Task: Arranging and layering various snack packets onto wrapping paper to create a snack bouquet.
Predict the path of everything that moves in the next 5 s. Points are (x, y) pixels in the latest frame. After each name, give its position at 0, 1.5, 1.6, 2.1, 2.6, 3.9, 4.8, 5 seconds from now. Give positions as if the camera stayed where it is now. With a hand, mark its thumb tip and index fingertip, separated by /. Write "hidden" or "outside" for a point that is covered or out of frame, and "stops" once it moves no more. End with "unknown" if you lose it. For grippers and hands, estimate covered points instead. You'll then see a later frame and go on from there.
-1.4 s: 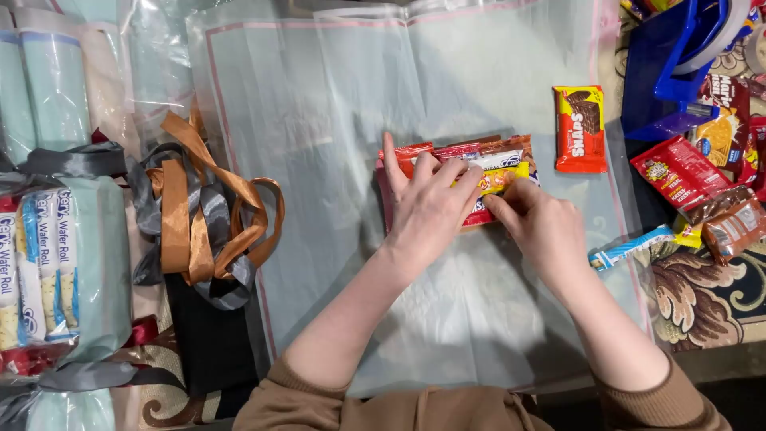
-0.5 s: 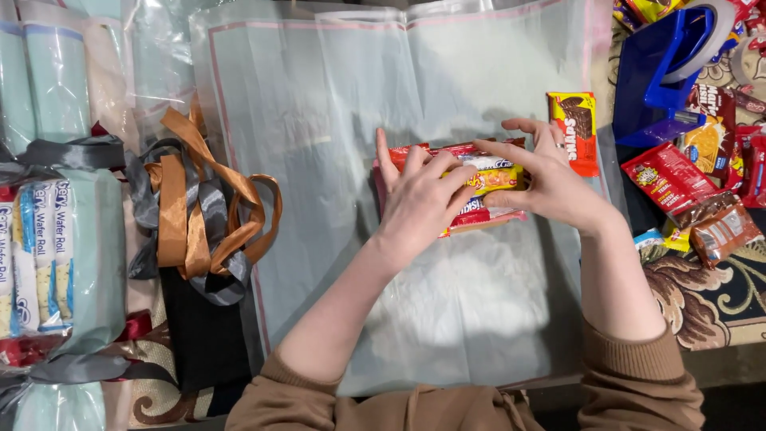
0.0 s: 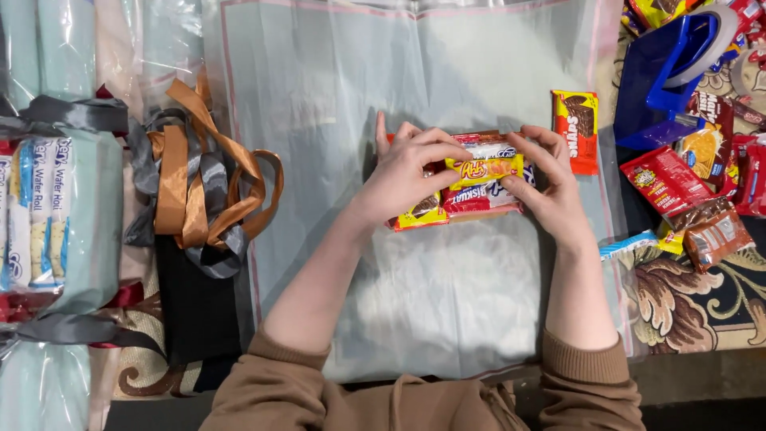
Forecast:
strip of clear tape: hidden hidden hidden hidden (685, 158) (631, 191) (459, 222) (465, 217)
left hand: (461, 174)/(467, 161) (386, 129)/(391, 142) (399, 113)/(408, 123) (632, 153)/(668, 130) (638, 146)/(665, 121) (597, 75)/(587, 80) (433, 205)/(435, 204) (437, 208)/(449, 199)
right hand: (501, 179)/(511, 135) (624, 144)/(622, 131) (687, 131)/(687, 116) (694, 99)/(694, 113) (675, 168)/(675, 184) (643, 178)/(642, 182) (475, 234)/(473, 239) (474, 232)/(472, 237)

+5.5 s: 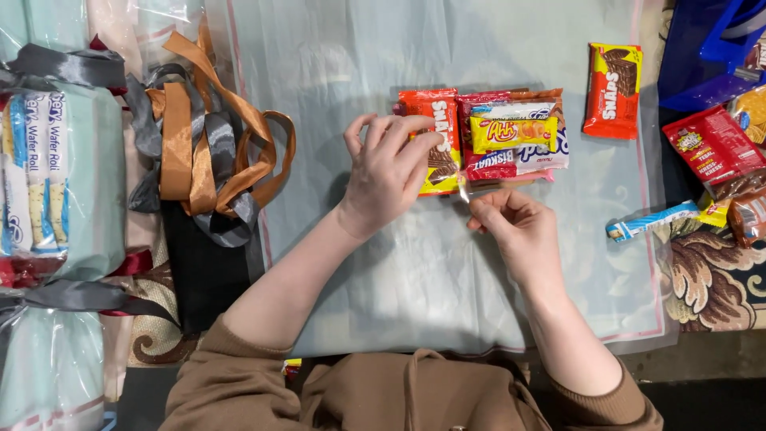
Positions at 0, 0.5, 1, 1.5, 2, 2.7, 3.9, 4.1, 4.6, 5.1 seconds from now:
red Choki Stix packet: (713, 147) (713, 147) (713, 147) (713, 147) (713, 147) (713, 147) (713, 147) (713, 147) outside outside
strip of clear tape: (463, 188) (476, 188) (483, 189) (483, 191) (480, 186) (480, 184) hidden hidden hidden hidden
left hand: (424, 146)/(440, 141) (446, 170)/(466, 161) (462, 179)/(484, 170) (458, 185)/(479, 173) (453, 190)/(477, 179) (448, 192)/(473, 184) (451, 169)/(437, 118) (449, 165)/(438, 119) (443, 156)/(440, 120) (445, 158)/(439, 121)
right hand: (474, 204)/(473, 212) (483, 200)/(482, 207) (490, 199)/(487, 205) (487, 204)/(496, 192) (501, 208)/(490, 205) (500, 210)/(481, 200) (505, 148)/(513, 88) (647, 127)/(654, 96) outside outside

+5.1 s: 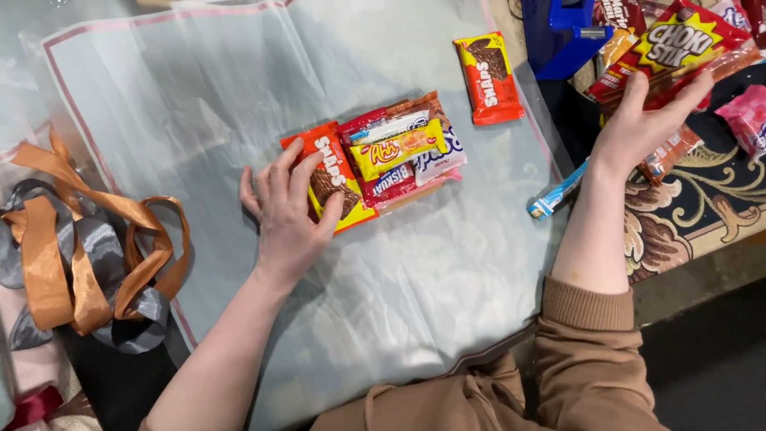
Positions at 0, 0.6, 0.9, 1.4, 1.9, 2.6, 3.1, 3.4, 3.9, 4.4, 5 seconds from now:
red Choki Stix packet: (670, 57) (630, 73) (614, 82) (610, 75) (608, 75) (605, 86) stops
brown and white Ronde packet: (670, 148) (670, 148) (670, 148) (670, 148) (670, 148) (658, 124) (706, 93) (708, 86) (709, 80) (695, 76) (680, 116)
left hand: (338, 194)/(318, 161) (324, 194)/(306, 156) stops
right hand: (646, 74)/(712, 70) (644, 76)/(669, 77) (629, 90)/(664, 63) (601, 94)/(636, 71) (599, 94)/(632, 71) (639, 130)/(668, 119) (726, 101)/(709, 79) (707, 90)/(706, 97) (720, 94)/(736, 82) (676, 91)/(713, 81) (686, 122)/(705, 121)

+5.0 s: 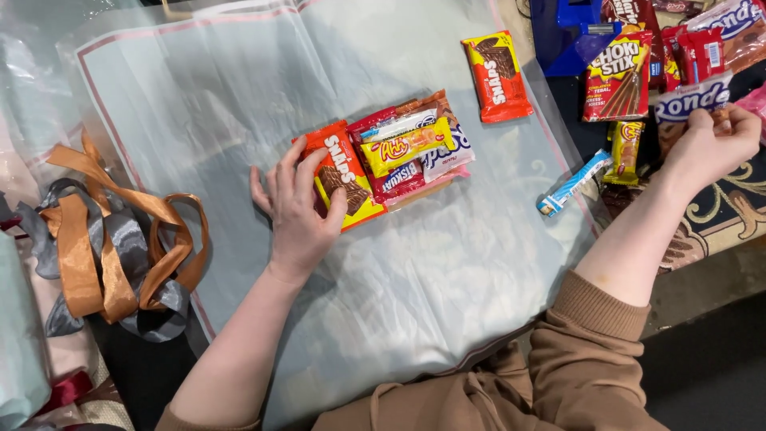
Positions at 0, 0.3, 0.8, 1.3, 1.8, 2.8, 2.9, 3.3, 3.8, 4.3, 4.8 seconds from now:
brown and white Ronde packet: (693, 110) (688, 105) (669, 53) (302, 176) (310, 181) (330, 175) (329, 175) (330, 173) (332, 171) stops
left hand: (339, 190)/(323, 158) (338, 192)/(325, 160) (335, 189)/(320, 156) (298, 191)/(273, 165) (318, 173)/(299, 144) (363, 200)/(337, 156) (363, 204)/(335, 150) (341, 201)/(328, 154) (350, 203)/(333, 162) (344, 209)/(328, 156) (351, 206)/(327, 154)
right hand: (701, 116)/(719, 114) (692, 119)/(720, 104) (681, 74)/(713, 48) (339, 209)/(329, 151) (363, 201)/(354, 167) (401, 163)/(388, 123) (399, 162)/(389, 122) (406, 159)/(396, 115) stops

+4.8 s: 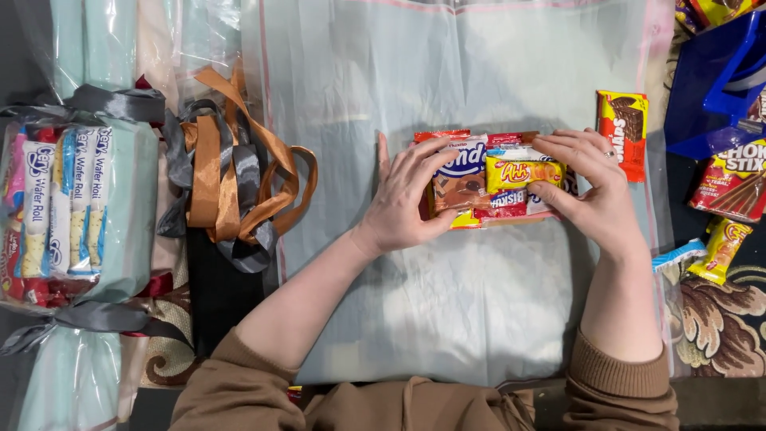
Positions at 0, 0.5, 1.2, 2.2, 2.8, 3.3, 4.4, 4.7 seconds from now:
left hand: (456, 210)/(455, 157) (451, 206)/(449, 153) (456, 208)/(453, 152) (421, 172)/(426, 146) (410, 161)/(420, 151) (470, 198)/(470, 147) (472, 208)/(474, 165) (470, 207)/(473, 164)
right hand: (531, 183)/(536, 146) (606, 156)/(608, 137) (580, 181)/(583, 140) (612, 152)/(610, 135) (511, 189)/(516, 158) (501, 194)/(504, 165) (501, 187)/(495, 167) (569, 163)/(568, 140)

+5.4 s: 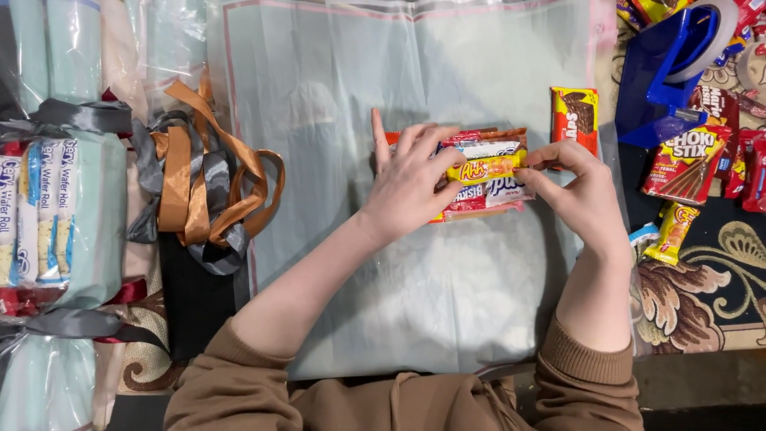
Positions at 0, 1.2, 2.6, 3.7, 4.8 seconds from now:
strip of clear tape: hidden (706, 137) (665, 179) (438, 119) (423, 129)
left hand: (457, 178)/(457, 169) (617, 171)/(635, 150) (682, 130)/(668, 149) (400, 107)/(407, 116) (406, 135)/(382, 141)
right hand: (523, 172)/(528, 164) (712, 152)/(699, 158) (660, 214)/(655, 235) (464, 86)/(466, 70) (424, 97)/(423, 82)

